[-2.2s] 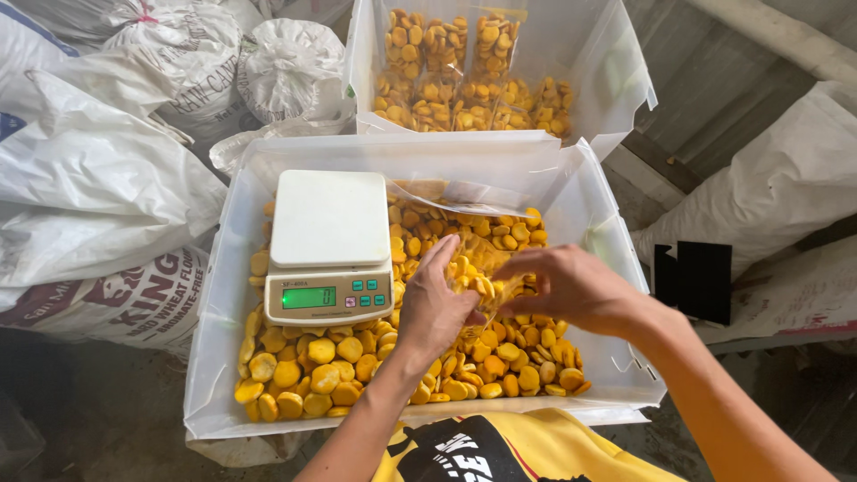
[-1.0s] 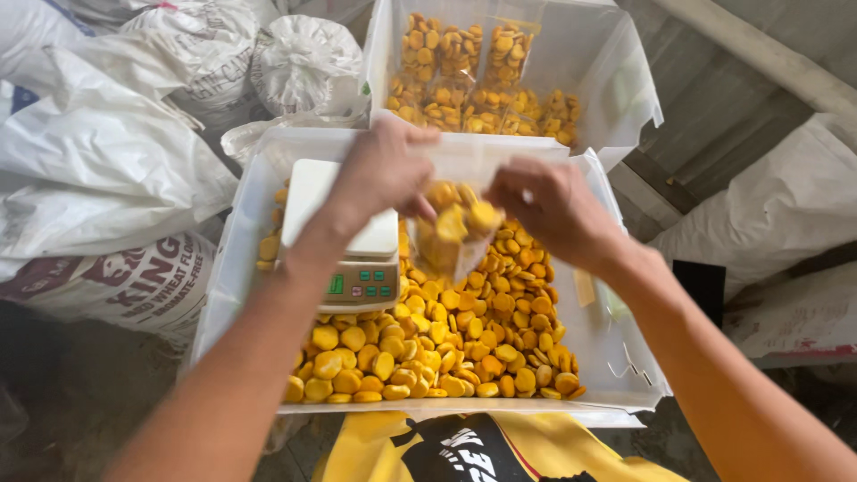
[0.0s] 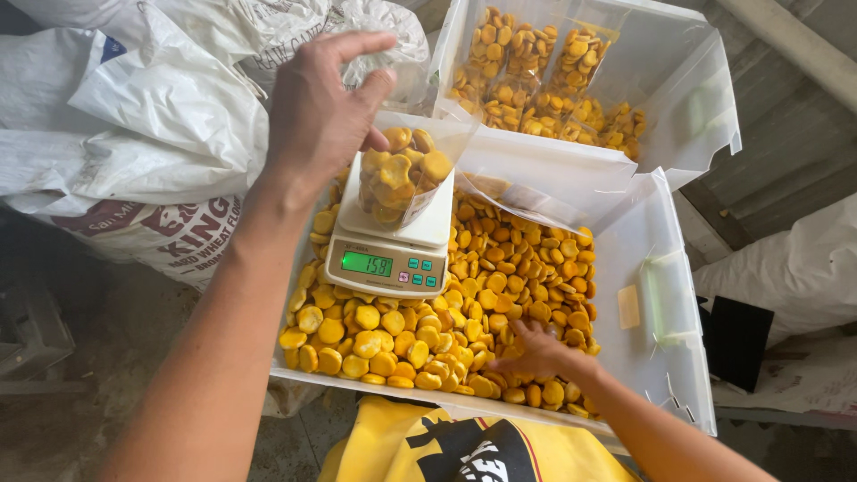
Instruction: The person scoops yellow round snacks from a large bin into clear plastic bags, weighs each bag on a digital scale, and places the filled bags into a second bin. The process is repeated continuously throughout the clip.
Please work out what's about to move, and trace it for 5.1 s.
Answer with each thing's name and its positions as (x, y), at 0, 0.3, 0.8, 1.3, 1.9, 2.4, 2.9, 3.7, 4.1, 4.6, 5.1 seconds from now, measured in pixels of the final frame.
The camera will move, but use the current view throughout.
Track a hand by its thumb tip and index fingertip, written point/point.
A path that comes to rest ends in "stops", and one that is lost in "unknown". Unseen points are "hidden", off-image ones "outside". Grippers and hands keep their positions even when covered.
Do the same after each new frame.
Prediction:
left hand: (384, 77)/(389, 41) (330, 147)/(334, 109) (318, 227)/(326, 199) (318, 240)/(326, 213) (325, 233)/(335, 208) (335, 238)/(346, 214) (340, 247)/(351, 224) (342, 249)/(354, 228) (344, 255)/(355, 235) (340, 259)/(350, 241) (337, 262)/(349, 243)
right hand: (495, 365)/(512, 320) (489, 378)/(498, 331) (491, 108)/(498, 98) (479, 74)/(480, 61) (453, 102)/(453, 82) (459, 309)/(464, 299) (448, 320)/(447, 314) (482, 303)/(483, 302) (511, 31)/(523, 7) (565, 89)/(564, 80) (520, 101)/(518, 91)

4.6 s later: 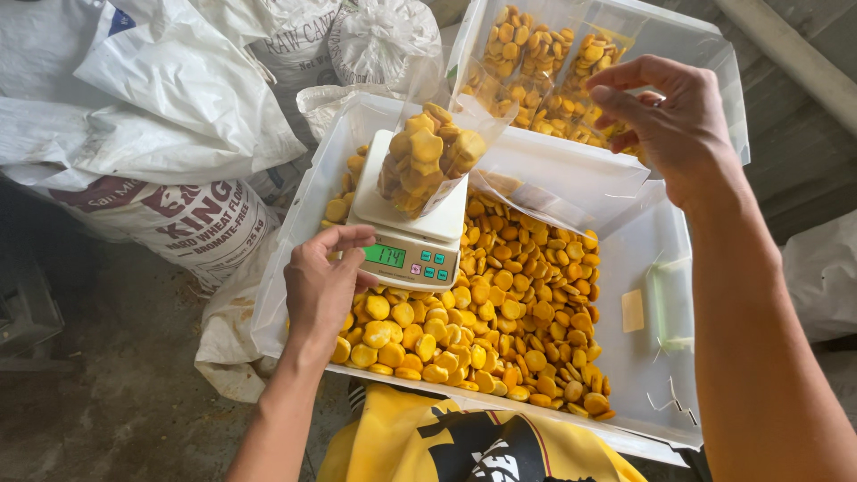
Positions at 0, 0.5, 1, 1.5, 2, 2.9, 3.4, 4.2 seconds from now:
clear plastic bag of yellow snacks: (428, 155) (428, 155) (502, 167) (706, 57) (672, 83) stops
clear plastic bag with PITA label: hidden hidden hidden hidden hidden (565, 190) (544, 215) (571, 226)
left hand: (359, 250)/(369, 232) (356, 252)/(368, 234) (387, 247)/(397, 231) (441, 245)/(448, 233) (496, 261)/(501, 253) (488, 232)/(527, 237) (514, 154)/(582, 176) (571, 210)/(581, 204)
right hand: (595, 94)/(594, 85) (552, 104)/(550, 94) (555, 105)/(546, 109) (662, 36)/(656, 44) (676, 75)/(663, 74) (580, 191)/(584, 186) (635, 222)/(626, 212) (601, 199)/(582, 204)

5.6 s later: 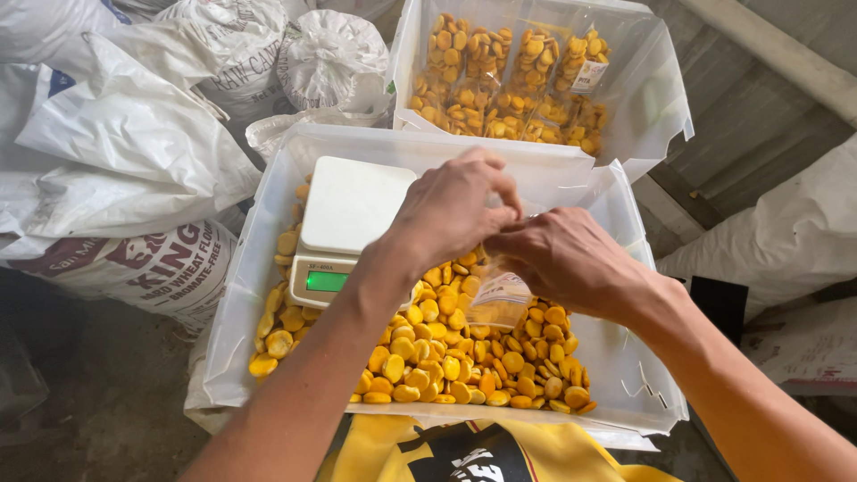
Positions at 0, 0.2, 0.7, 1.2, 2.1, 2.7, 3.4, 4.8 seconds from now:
clear plastic bag with PITA label: (498, 284) (482, 262) (513, 277) (493, 270) (507, 275) (502, 279) (494, 278) (479, 281)
left hand: (504, 210)/(505, 210) (465, 219)/(474, 221) (560, 326)/(579, 311) (466, 267)/(481, 229) (469, 293)/(480, 251) (468, 294)/(491, 267) (479, 283)/(480, 244) (466, 297)/(453, 245)
right hand: (506, 261)/(490, 250) (484, 270)/(467, 264) (493, 284)/(501, 277) (574, 255)/(577, 248) (486, 405)/(492, 332) (489, 395)/(479, 342) (558, 294)/(549, 256) (456, 382)/(458, 309)

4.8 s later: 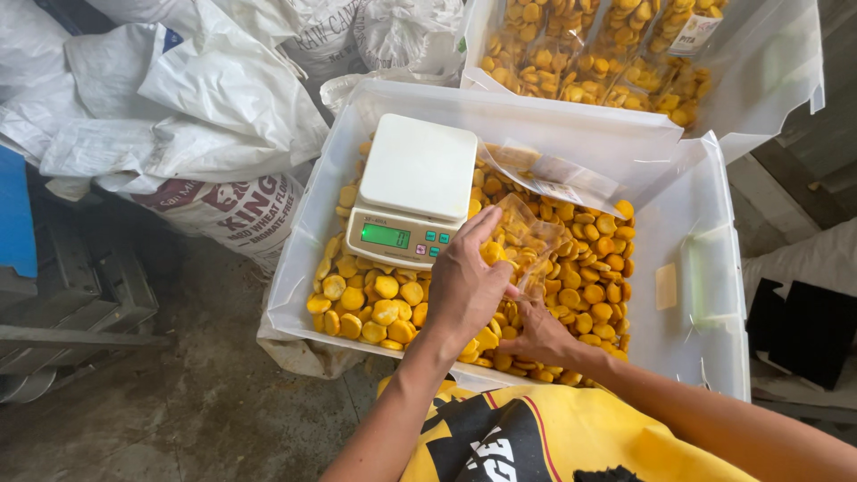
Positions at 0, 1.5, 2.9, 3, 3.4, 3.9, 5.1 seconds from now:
clear plastic bag with PITA label: (520, 249) (528, 252) (529, 255) (539, 264) stops
handful of yellow round snacks: hidden hidden (617, 268) (617, 238) (547, 253) hidden hidden
left hand: (503, 264)/(496, 208) (518, 269)/(514, 215) (521, 282)/(519, 227) (525, 286)/(525, 230) (526, 279)/(520, 219) (518, 281)/(511, 224) (518, 281)/(512, 225)
right hand: (490, 352)/(502, 280) (612, 215)/(608, 204) (591, 286)/(581, 247) (587, 258)/(592, 211) (528, 273)/(529, 220) (570, 321)/(585, 278) (560, 376)/(571, 329)

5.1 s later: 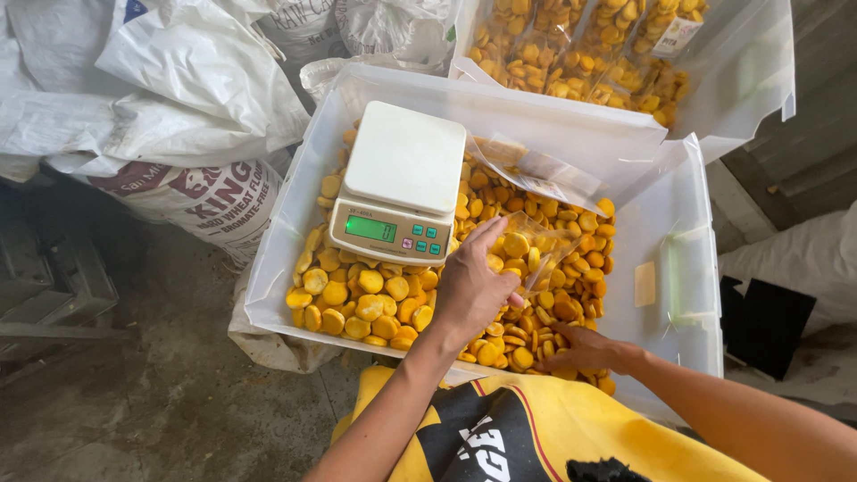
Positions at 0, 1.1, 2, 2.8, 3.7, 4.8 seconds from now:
clear plastic bag with PITA label: (528, 257) (534, 260) (531, 259) (535, 257) (548, 210) (515, 219)
left hand: (508, 275)/(503, 219) (521, 288)/(517, 224) (511, 279)/(507, 223) (513, 280)/(508, 223) (541, 189)/(539, 143) (507, 157)/(513, 153)
right hand: (542, 368)/(552, 322) (577, 235)/(537, 249) (529, 344)/(533, 311) (587, 233)/(582, 219) (569, 236)/(567, 234) (552, 201)/(560, 205)

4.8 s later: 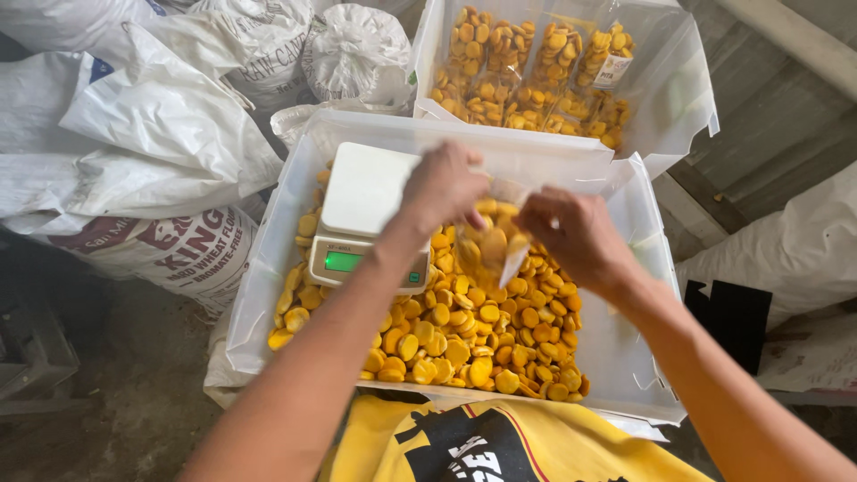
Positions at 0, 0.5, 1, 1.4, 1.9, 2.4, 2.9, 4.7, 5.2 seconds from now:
clear plastic bag with PITA label: (490, 241) (361, 170) (364, 163) (364, 163) (364, 163) (364, 163) (364, 163) (523, 34) (430, 45)
left hand: (476, 183)/(481, 180) (344, 102)/(351, 78) (326, 81)/(334, 44) (241, 98)/(247, 56) (276, 181)/(285, 140) (277, 203)/(286, 167) (278, 208)/(285, 171) (398, 251)/(405, 235) (415, 251)/(426, 235)
right hand: (522, 221)/(530, 224) (388, 144)/(388, 142) (422, 119)/(415, 81) (507, 269)/(506, 250) (474, 330)/(476, 315) (436, 101)/(433, 65) (471, 122)/(468, 103) outside/(503, 5) unknown

